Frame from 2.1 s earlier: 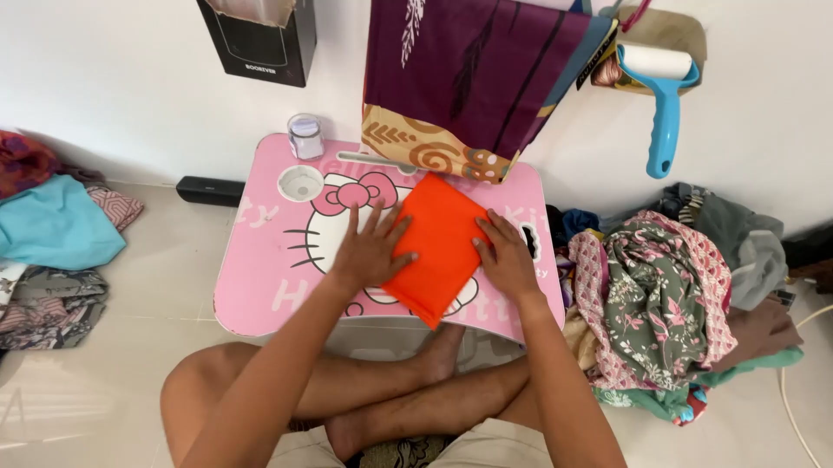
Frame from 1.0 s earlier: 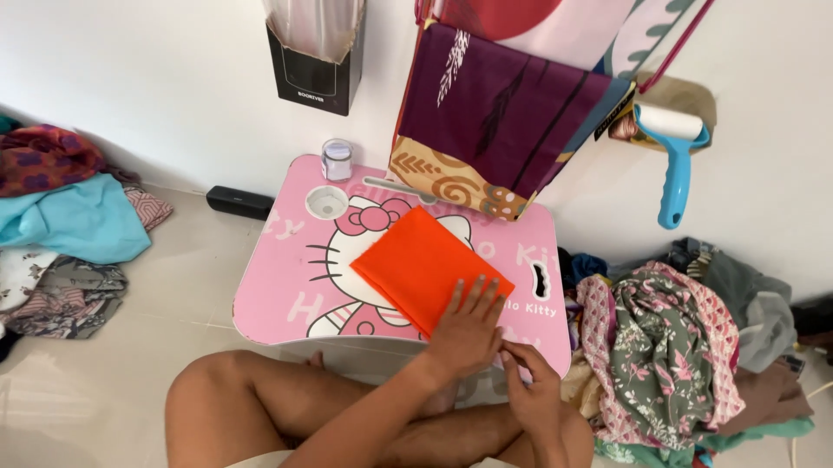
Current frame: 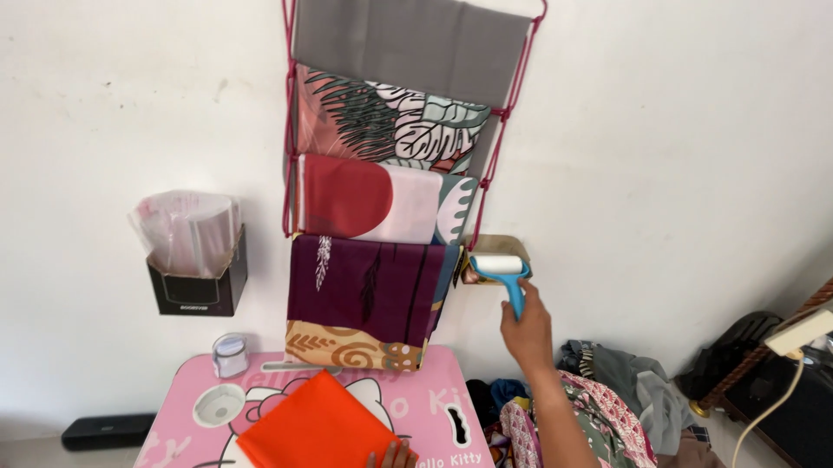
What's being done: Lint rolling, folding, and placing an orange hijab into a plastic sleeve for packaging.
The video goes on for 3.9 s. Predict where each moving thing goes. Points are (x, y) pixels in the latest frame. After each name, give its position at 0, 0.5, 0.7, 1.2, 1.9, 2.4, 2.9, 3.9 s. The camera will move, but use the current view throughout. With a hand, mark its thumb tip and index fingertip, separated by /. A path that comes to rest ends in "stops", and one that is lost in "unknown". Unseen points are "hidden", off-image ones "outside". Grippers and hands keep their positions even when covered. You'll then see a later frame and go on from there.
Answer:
folded orange hijab: (323, 433) (320, 458) (313, 460) (317, 467) (318, 460) (318, 457) (313, 464) (324, 457)
blue lint roller: (506, 279) (441, 420) (383, 453) (321, 391) (268, 441) outside (301, 432) (368, 437)
left hand: (421, 465)/(423, 444) outside outside outside outside outside outside outside
right hand: (506, 302)/(521, 281) (457, 451)/(457, 415) outside/(392, 443) (331, 402)/(329, 384) (280, 458)/(276, 437) outside (314, 446)/(311, 425) (382, 447)/(378, 430)

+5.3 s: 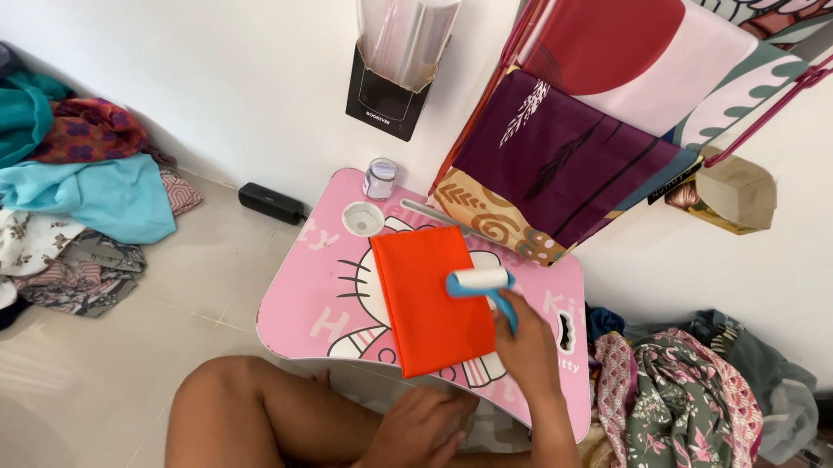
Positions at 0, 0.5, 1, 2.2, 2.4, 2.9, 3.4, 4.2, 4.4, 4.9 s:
folded orange hijab: (433, 299) (427, 295) (432, 293) (430, 292) (428, 293) (408, 299) (405, 297) (408, 294) (403, 292) (413, 292)
blue lint roller: (488, 291) (458, 305) (429, 352) (454, 347) (461, 344) (517, 343) (490, 318) (504, 316) (628, 309) (751, 200)
left hand: (464, 432)/(472, 403) (410, 358)/(415, 382) (413, 368)/(414, 386) (413, 366)/(412, 388) (413, 365)/(412, 387) (349, 346)/(354, 373) (454, 415)/(465, 364) (455, 404)/(463, 368) (454, 393)/(455, 355) (459, 353)/(463, 347)
right hand: (498, 312)/(499, 293) (468, 324)/(466, 304) (438, 380)/(441, 353) (464, 376)/(467, 348) (468, 369)/(472, 345) (531, 368)/(534, 345) (509, 344)/(506, 315) (520, 344)/(525, 322) (641, 346)/(657, 324) (736, 227)/(763, 209)

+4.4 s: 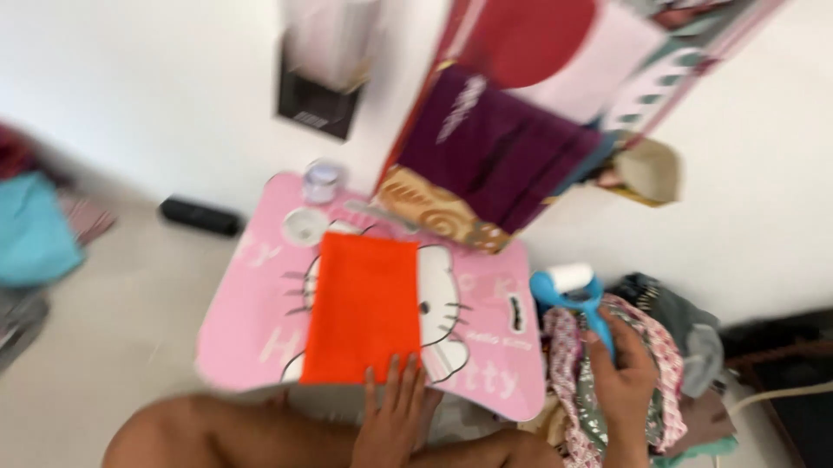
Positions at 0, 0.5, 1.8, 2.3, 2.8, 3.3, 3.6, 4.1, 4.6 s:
folded orange hijab: (364, 309) (373, 306) (394, 344) (404, 355) (407, 323) (409, 317) (409, 319) (413, 326) (413, 328)
blue lint roller: (579, 302) (673, 193) (663, 214) stops
left hand: (426, 404)/(423, 366) (427, 361)/(430, 356) (328, 377)/(372, 352) (355, 394)/(369, 361) (372, 326)/(358, 329) (378, 305)/(361, 291) (372, 303)/(350, 286) (380, 307)/(357, 309) (381, 304)/(351, 310)
right hand: (594, 336)/(605, 314) (664, 219)/(685, 200) (451, 396)/(420, 346) (439, 396)/(432, 370) (444, 332)/(440, 324) (444, 326)/(447, 325) (448, 332)/(459, 314) (451, 342)/(452, 326) (444, 346)/(452, 333)

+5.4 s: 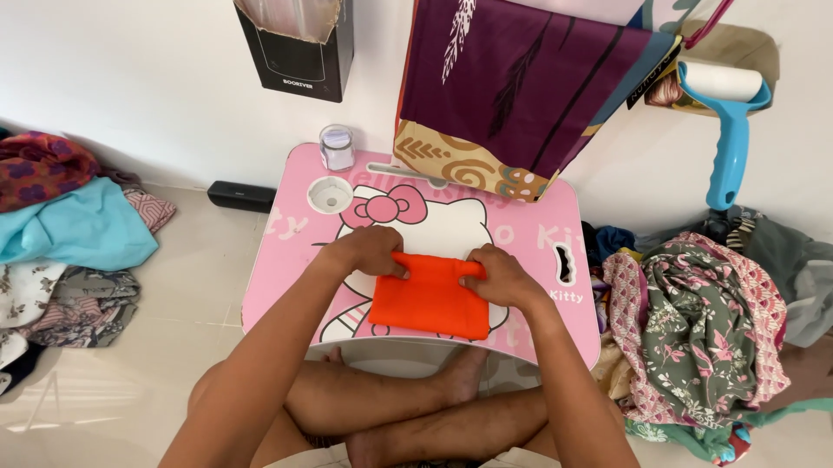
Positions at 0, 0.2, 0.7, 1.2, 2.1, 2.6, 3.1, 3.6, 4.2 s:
folded orange hijab: (431, 295) (433, 281) (440, 281) (440, 272) (438, 286) (439, 288) (432, 287) (422, 286) (421, 274)
left hand: (400, 274)/(393, 263) (405, 257)/(399, 247) (403, 324)/(407, 277) (400, 290)/(408, 274) (387, 303)/(396, 291) (434, 340)/(434, 294) (437, 361)/(444, 323) (499, 372)/(495, 305) (464, 338)/(483, 305)
right hand: (464, 280)/(469, 271) (477, 273)/(476, 262) (461, 330)/(475, 289) (463, 300)/(457, 278) (461, 329)/(464, 315) (464, 341)/(460, 322) (457, 373)/(452, 341) (442, 394)/(442, 366) (690, 245)/(726, 224)

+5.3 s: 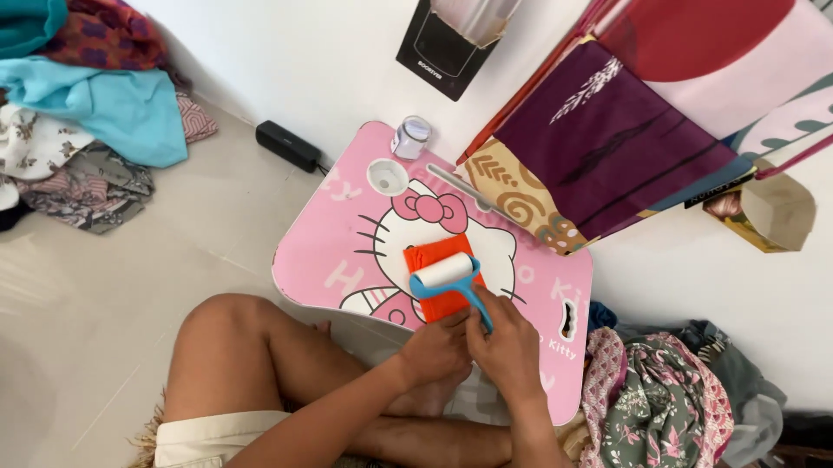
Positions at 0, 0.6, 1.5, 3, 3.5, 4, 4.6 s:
folded orange hijab: (445, 278) (441, 282) (442, 281) (447, 282) (444, 283) (460, 301) (454, 294)
blue lint roller: (456, 286) (439, 262) (460, 285) (471, 260) (451, 267) (538, 283) (493, 341)
left hand: (471, 346)/(476, 345) (460, 341)/(459, 348) (475, 344)/(482, 337) (468, 358)/(487, 335) (470, 360)/(473, 346) (455, 275)/(470, 250) (436, 262)/(450, 241)
right hand: (476, 313)/(475, 284) (457, 286)/(455, 263) (480, 312)/(479, 284) (492, 287)/(489, 260) (471, 288)/(469, 267) (560, 316)/(563, 293) (516, 375)/(514, 342)

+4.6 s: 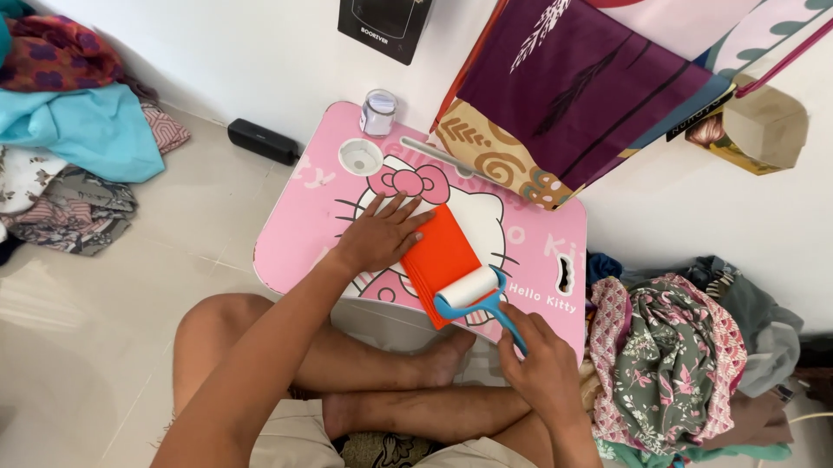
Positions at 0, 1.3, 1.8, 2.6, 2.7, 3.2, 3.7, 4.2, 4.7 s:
blue lint roller: (483, 304) (479, 330) (471, 266) (511, 291) (497, 269) (502, 307) (764, 197) (745, 153) (753, 165)
left hand: (419, 234)/(432, 211) (419, 235)/(432, 211) (420, 233)/(428, 215) (418, 234)/(431, 210) (418, 234)/(431, 210) (419, 233)/(433, 211) (418, 228)/(426, 198) (410, 222)/(412, 192) (376, 237)/(391, 235)
right hand: (510, 334)/(504, 302) (504, 365)/(500, 333) (494, 294)/(488, 269) (538, 323)/(537, 295) (525, 296)/(522, 272) (528, 340)/(528, 314) (783, 247)/(819, 229) (754, 185)/(785, 165) (606, 346)/(600, 337)

